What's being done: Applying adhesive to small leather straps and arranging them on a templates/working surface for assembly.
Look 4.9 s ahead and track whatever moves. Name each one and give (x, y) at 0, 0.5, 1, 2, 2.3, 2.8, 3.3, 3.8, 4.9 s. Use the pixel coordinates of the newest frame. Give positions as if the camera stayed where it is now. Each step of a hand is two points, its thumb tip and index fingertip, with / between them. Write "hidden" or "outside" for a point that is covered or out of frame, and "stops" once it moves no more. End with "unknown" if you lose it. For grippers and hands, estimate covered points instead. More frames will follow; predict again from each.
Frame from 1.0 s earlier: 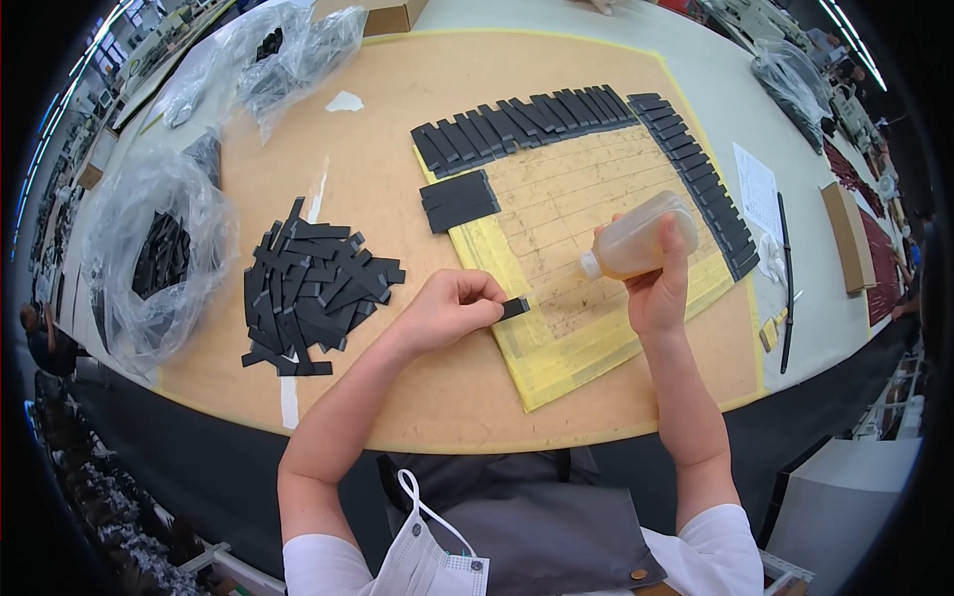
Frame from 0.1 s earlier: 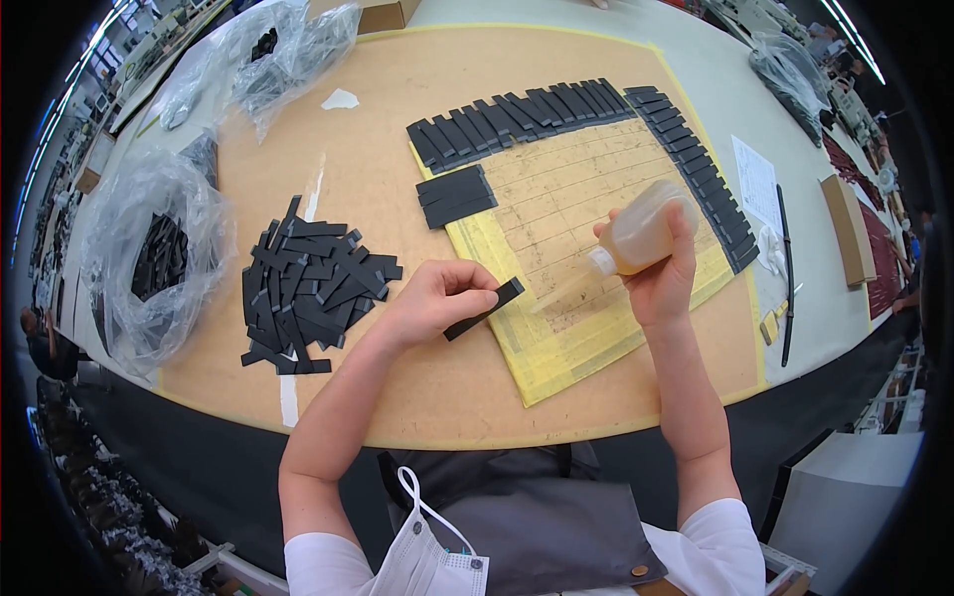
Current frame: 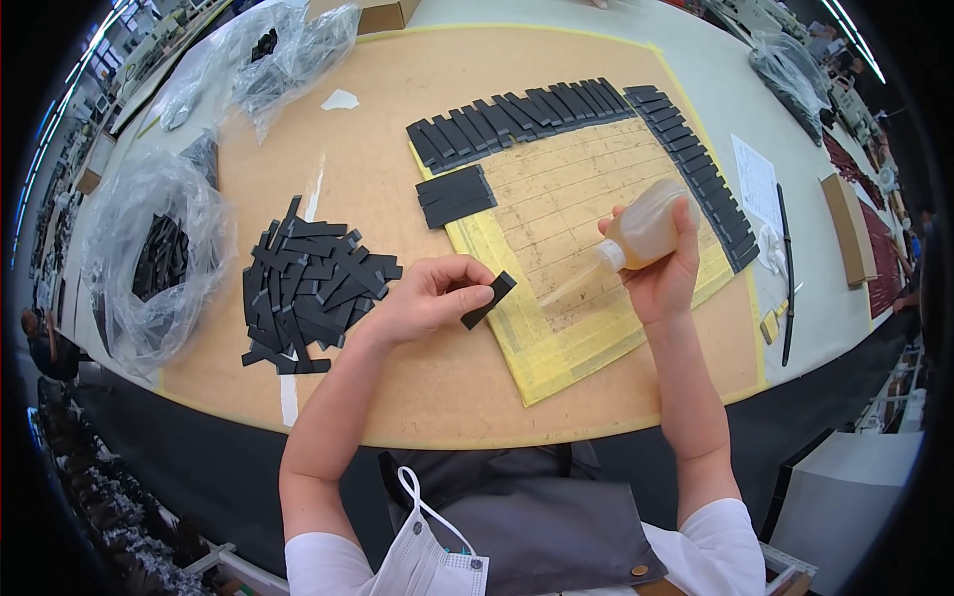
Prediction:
black leather strap: (487, 299) (494, 304) (496, 305) (476, 220) (473, 222) stops
left hand: (487, 293)/(491, 293) (473, 310)/(481, 309) (477, 314)/(482, 312) (479, 226)/(469, 219) (479, 224)/(469, 220) (359, 292)/(364, 271) (467, 308)/(460, 300) (488, 310)/(490, 307) (486, 308)/(489, 306)
right hand: (689, 201)/(646, 194) (685, 208)/(648, 194) (677, 213)/(643, 197) (696, 202)/(652, 191) (693, 204)/(653, 193) (687, 203)/(646, 193) (676, 210)/(642, 197) (670, 212)/(642, 196) (667, 213)/(641, 198)

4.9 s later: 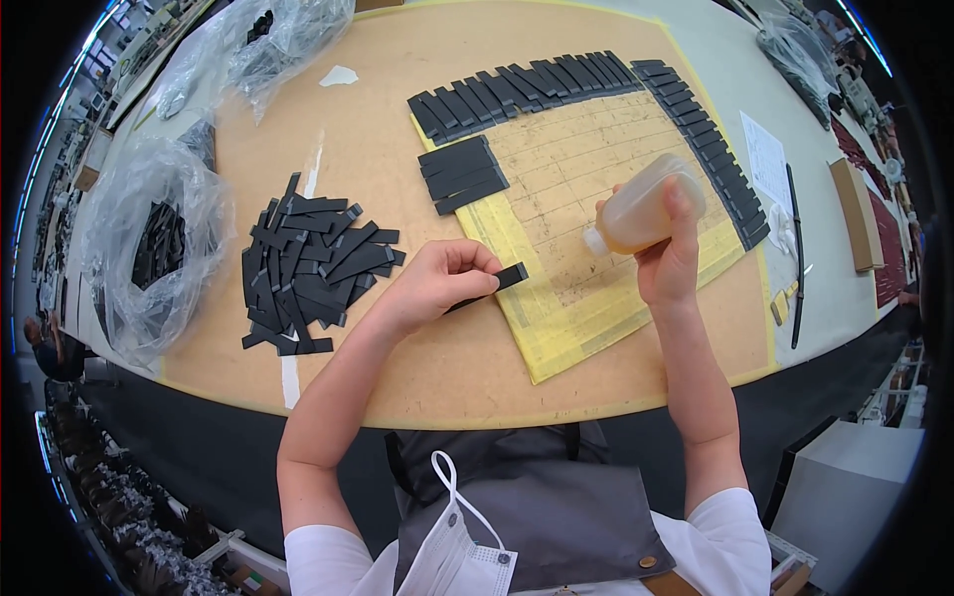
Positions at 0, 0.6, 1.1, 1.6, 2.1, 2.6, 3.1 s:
translucent glue bottle: (645, 207) (651, 205) (645, 206) (648, 207) (654, 199) (671, 193) (680, 200)
black leather strap: (487, 288) (502, 290) (503, 284) (501, 286) (438, 164) (446, 155) (446, 155)
left hand: (493, 282)/(496, 280) (482, 299)/(487, 294) (484, 298)/(488, 294) (481, 299)/(483, 294) (447, 158)/(447, 152) (509, 254)/(504, 211) (539, 376)/(554, 311)
right hand: (680, 184)/(651, 171) (693, 185)/(655, 172) (681, 183)/(648, 171) (684, 183)/(652, 171) (692, 174)/(657, 168) (707, 174)/(671, 163) (709, 192)/(692, 178)

